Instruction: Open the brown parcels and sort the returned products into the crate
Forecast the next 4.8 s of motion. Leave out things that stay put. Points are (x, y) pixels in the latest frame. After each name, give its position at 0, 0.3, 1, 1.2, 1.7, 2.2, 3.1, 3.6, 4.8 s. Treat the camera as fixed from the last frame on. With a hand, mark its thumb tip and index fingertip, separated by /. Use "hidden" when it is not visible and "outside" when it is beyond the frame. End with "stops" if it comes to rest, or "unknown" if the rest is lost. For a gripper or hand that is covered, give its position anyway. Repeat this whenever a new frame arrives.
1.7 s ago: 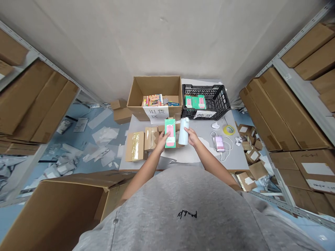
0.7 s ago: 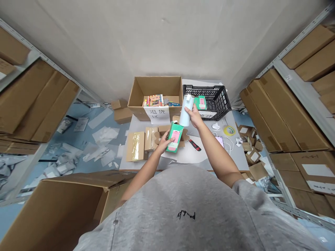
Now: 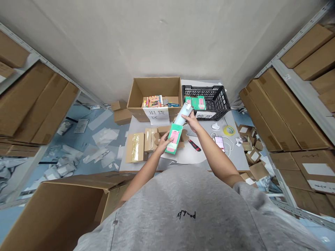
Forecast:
light blue bottle: (183, 115) (181, 119) (180, 123) (180, 122) (178, 124) (177, 123) (180, 123) hidden hidden
right hand: (181, 115)/(185, 108) (179, 119)/(183, 109) (181, 122)/(181, 120) (182, 122)/(180, 121) (178, 125)/(178, 123) (178, 125)/(182, 111) (185, 115)/(185, 109) (179, 123)/(180, 123) (179, 121)/(178, 120)

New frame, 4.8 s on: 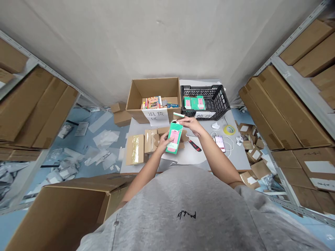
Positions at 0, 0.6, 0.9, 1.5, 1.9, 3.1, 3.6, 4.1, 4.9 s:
green and pink product box: (174, 137) (173, 137) (173, 136) (175, 136) (175, 136) (182, 125) (191, 94) (188, 98) (189, 99)
left hand: (174, 138)/(173, 131) (172, 137)/(170, 129) (173, 136)/(170, 127) (174, 137)/(171, 127) (175, 136)/(172, 127) (181, 122)/(180, 118) (194, 97)/(190, 94) (193, 100)/(192, 97) (162, 145)/(159, 137)
right hand: (178, 123)/(177, 122) (177, 125)/(174, 122) (179, 123)/(177, 123) (178, 120)/(174, 118) (178, 122)/(173, 120) (183, 128)/(187, 121) (193, 97)/(193, 94) (191, 104)/(192, 101) (182, 140)/(183, 137)

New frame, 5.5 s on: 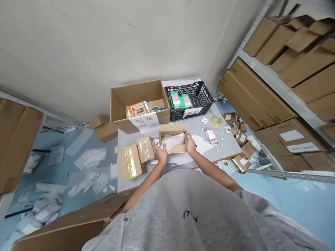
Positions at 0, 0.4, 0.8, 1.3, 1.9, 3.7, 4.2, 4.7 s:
opened brown parcel with white padding: (173, 140) (233, 119) (252, 122) hidden hidden hidden hidden hidden
small taped brown parcel with white label: (146, 149) (146, 149) (146, 149) (146, 149) (147, 147) (169, 148) (168, 153) (168, 151)
left hand: (164, 144)/(155, 141) (216, 115)/(211, 110) (200, 131)/(199, 127) (146, 156)/(137, 153) (153, 155)/(143, 148) (167, 157)/(157, 145) (159, 149)/(156, 147) (165, 158)/(158, 153)
right hand: (188, 141)/(188, 135) (245, 129)/(254, 126) (224, 135)/(225, 129) (166, 143)/(162, 140) (154, 155)/(149, 148) unknown

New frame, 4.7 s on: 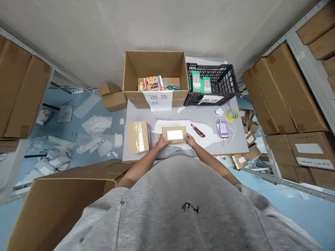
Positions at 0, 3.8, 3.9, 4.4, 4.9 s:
small taped brown parcel with white label: (174, 135) (172, 126) stops

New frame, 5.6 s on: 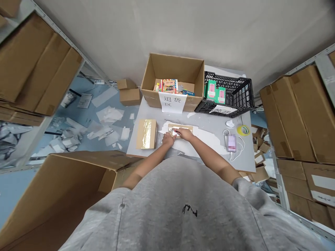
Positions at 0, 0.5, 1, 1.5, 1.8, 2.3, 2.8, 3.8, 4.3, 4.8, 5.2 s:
red and black utility knife: (180, 132) (180, 132) (192, 134) (194, 132) (179, 131) (192, 133) (200, 138) (194, 142) (192, 141) stops
right hand: (177, 133)/(173, 129) (179, 134)/(174, 130) (186, 135)/(183, 131) (189, 134)/(186, 130) (176, 135)/(174, 130) (189, 135)/(185, 131) (199, 139)/(197, 135) (193, 136)/(192, 138) stops

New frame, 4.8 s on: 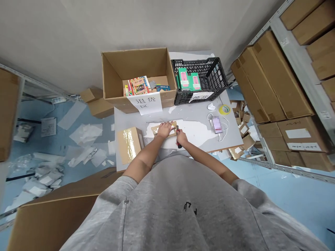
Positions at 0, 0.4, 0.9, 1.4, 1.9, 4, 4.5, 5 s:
red and black utility knife: (178, 137) (178, 137) (178, 137) (181, 138) (181, 128) (182, 137) (182, 129) (182, 140)
left hand: (173, 128)/(173, 122) (173, 128)/(173, 122) (173, 127)/(172, 122) (173, 128)/(173, 122) (177, 137)/(174, 131) (163, 126)/(158, 129) (171, 133)/(168, 127) (173, 133)/(173, 125)
right hand: (178, 131)/(177, 132) (177, 130)/(176, 132) (177, 130)/(176, 132) (179, 131)/(178, 132) (176, 128)/(178, 126) (175, 139)/(181, 134) (179, 130)/(181, 126) (180, 134)/(180, 135)

